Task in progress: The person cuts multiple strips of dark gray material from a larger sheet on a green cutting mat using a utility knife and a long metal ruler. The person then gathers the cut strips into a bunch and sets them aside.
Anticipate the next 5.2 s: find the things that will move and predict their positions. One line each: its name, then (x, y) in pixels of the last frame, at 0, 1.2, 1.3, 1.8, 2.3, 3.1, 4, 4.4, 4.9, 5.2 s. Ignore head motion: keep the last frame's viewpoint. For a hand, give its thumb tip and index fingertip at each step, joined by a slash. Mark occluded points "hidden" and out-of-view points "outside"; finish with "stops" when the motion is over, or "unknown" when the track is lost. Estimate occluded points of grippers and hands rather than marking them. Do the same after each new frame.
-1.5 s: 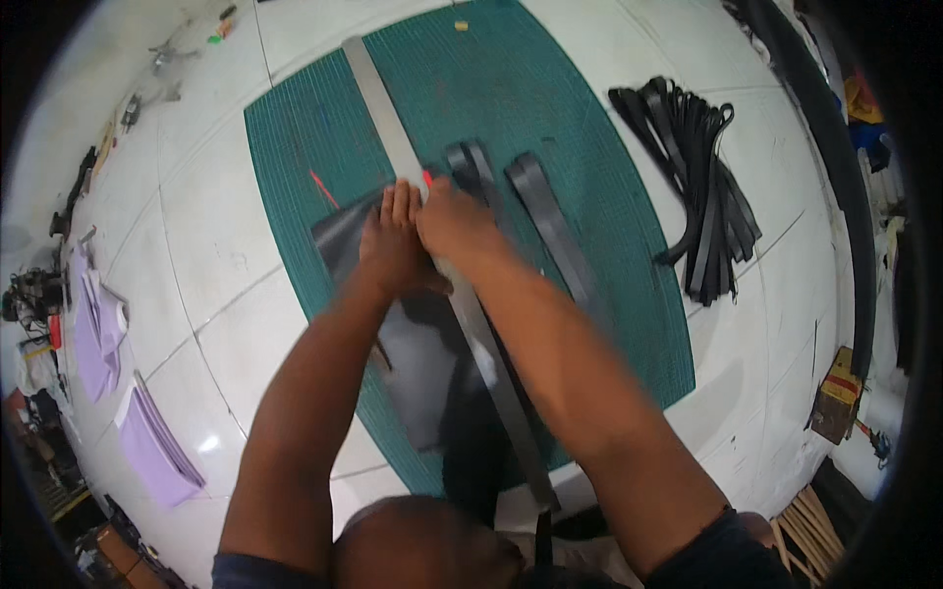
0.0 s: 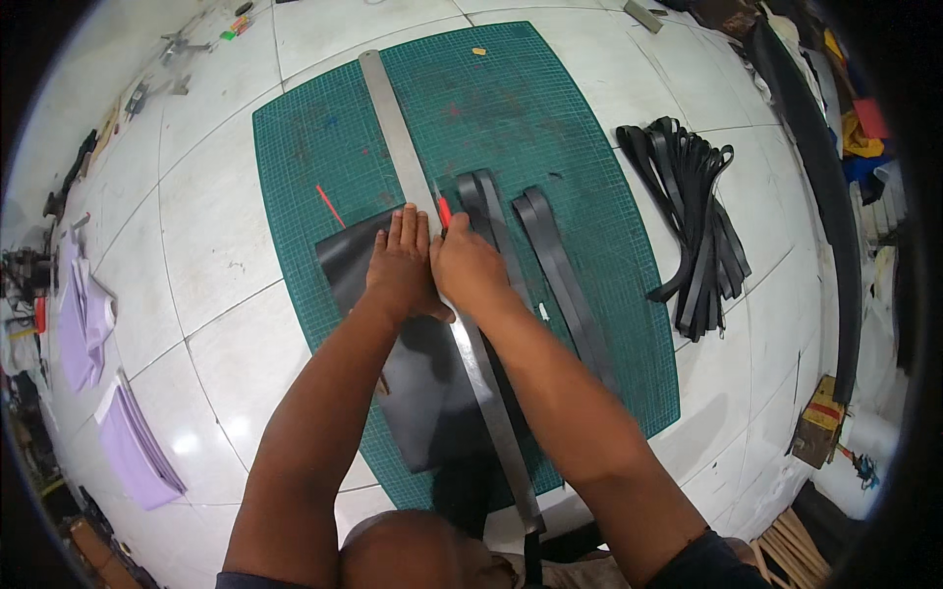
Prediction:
red utility knife: (445, 215) (543, 474) (540, 443) (448, 214) (444, 217) (553, 479) (569, 463) (544, 474) (503, 478) (537, 455)
long metal ruler: (451, 302) (451, 302) (451, 302) (451, 302) (451, 302) (451, 302) (430, 329) (440, 326) (430, 310) (445, 315)
left hand: (444, 321)/(424, 216) (443, 317)/(419, 209) (441, 319)/(416, 211) (445, 321)/(425, 217) (444, 319)/(423, 214) (436, 309)/(412, 209) (395, 220)/(386, 199) (313, 412)/(303, 398) (352, 419)/(337, 397) (393, 301)/(373, 259)
right hand: (438, 241)/(459, 234) (537, 494)/(555, 482) (533, 465)/(551, 451) (440, 242)/(462, 233) (445, 250)/(462, 242) (545, 501)/(562, 492) (555, 490)/(567, 474) (536, 503)/(544, 486) (504, 506)/(509, 484) (528, 481)/(541, 462)

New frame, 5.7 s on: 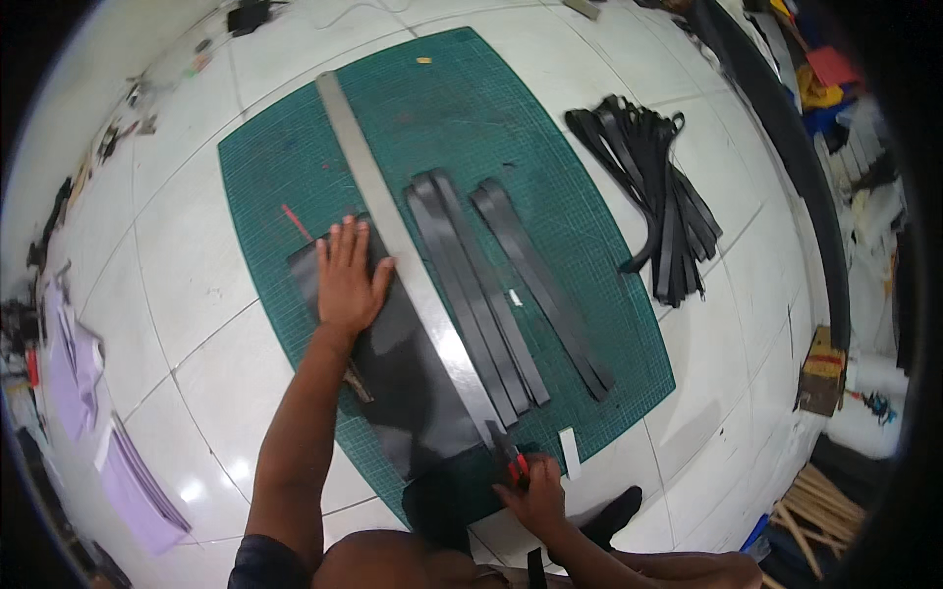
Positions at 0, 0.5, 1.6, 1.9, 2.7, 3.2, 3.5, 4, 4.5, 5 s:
red utility knife: (516, 464) (497, 461) (576, 435) (569, 439) (531, 433) (529, 433) (528, 432) (528, 432) (535, 431) (422, 192)
long metal ruler: (424, 299) (414, 305) (418, 332) (418, 332) (418, 332) (419, 333) (417, 332) (417, 332) (420, 308) (420, 308)
small white rectangular template: (570, 452) (570, 452) (561, 438) (548, 443) (504, 450) (503, 449) (502, 449) (502, 448) (510, 459) (408, 244)
right hand: (500, 487)/(524, 467) (492, 474)/(506, 455) (548, 445)/(571, 435) (540, 449)/(564, 441) (500, 449)/(523, 437) (501, 449)/(521, 439) (500, 449)/(520, 439) (500, 447)/(520, 439) (504, 448)/(524, 430) (399, 229)/(426, 214)

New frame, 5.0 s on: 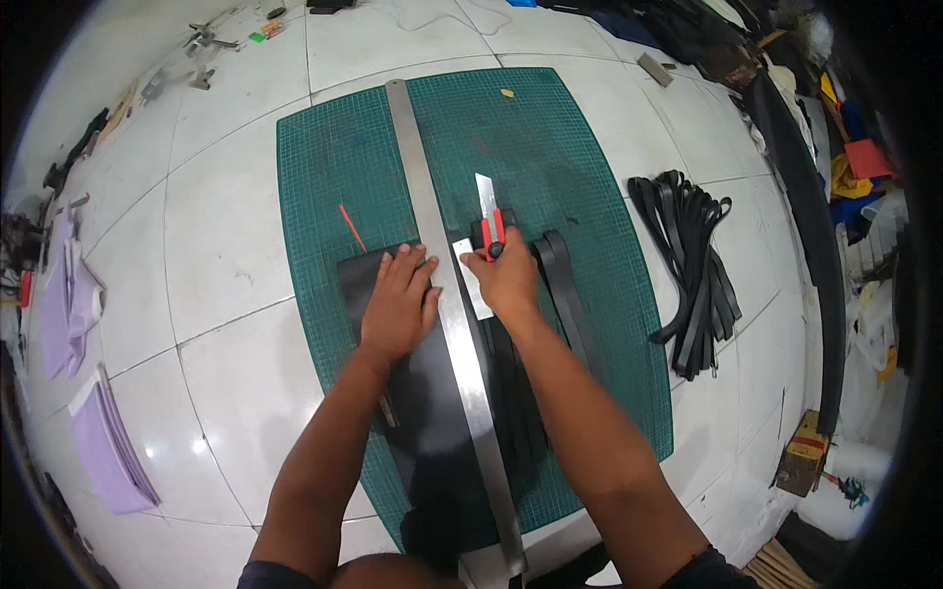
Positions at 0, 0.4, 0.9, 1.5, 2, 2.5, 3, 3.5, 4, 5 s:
red utility knife: (492, 228) (483, 230) (480, 230) (536, 297) (539, 464) (529, 464) (536, 470) (579, 465) (515, 362) (447, 252)
long metal ruler: (455, 330) (449, 328) (443, 349) stops
small white rectangular template: (473, 278) (465, 264) (471, 259) (511, 340) (537, 502) (538, 505) (538, 510) (576, 500) hidden hidden
left hand: (431, 292)/(432, 258) (430, 295)/(430, 261) (429, 294)/(428, 262) (425, 290)/(426, 257) (438, 353)/(423, 249) (431, 350)/(419, 246) (432, 351)/(420, 247) (435, 354)/(422, 256) (443, 372)/(426, 263) (445, 372)/(432, 267)
right hand: (462, 259)/(491, 251) (453, 257)/(479, 247) (451, 257)/(475, 249) (494, 311)/(513, 300) (515, 479)/(531, 468) (507, 479)/(525, 469) (512, 485)/(526, 473) (560, 468)/(580, 461) (506, 391)/(521, 372) (448, 285)/(460, 272)

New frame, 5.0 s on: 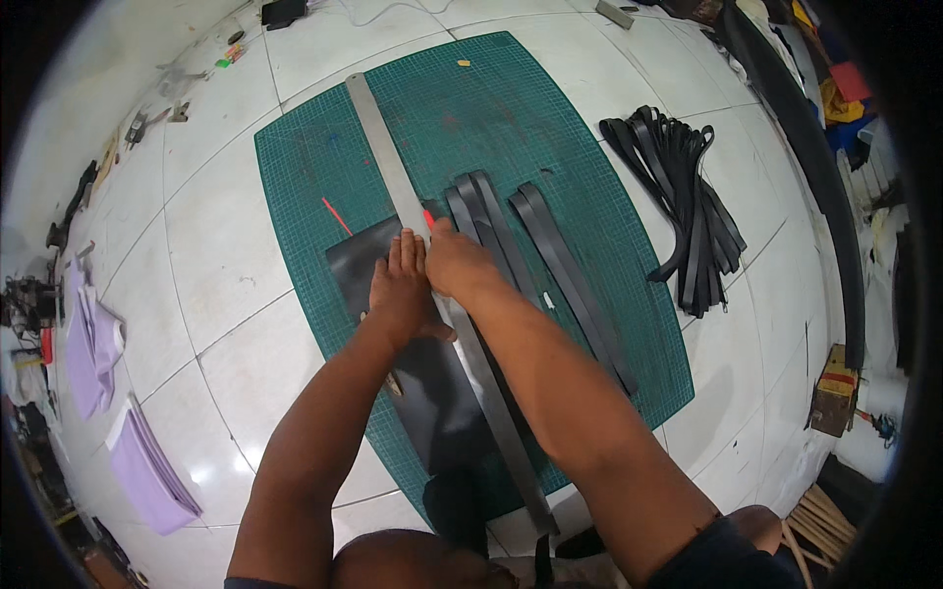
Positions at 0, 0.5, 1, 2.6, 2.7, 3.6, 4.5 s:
red utility knife: (430, 222) (515, 417) (542, 429) (537, 409) (526, 385) (443, 240) (586, 457)
left hand: (447, 339)/(420, 239) (443, 340)/(411, 234) (441, 339)/(410, 236) (438, 339)/(406, 236) (434, 340)/(401, 238) (447, 341)/(422, 237) (440, 277)/(407, 225)
right hand: (435, 253)/(447, 240) (522, 449)/(530, 435) (548, 458)/(557, 439) (541, 445)/(553, 426) (531, 424)/(543, 403) (447, 275)/(461, 256) (580, 484)/(592, 471)

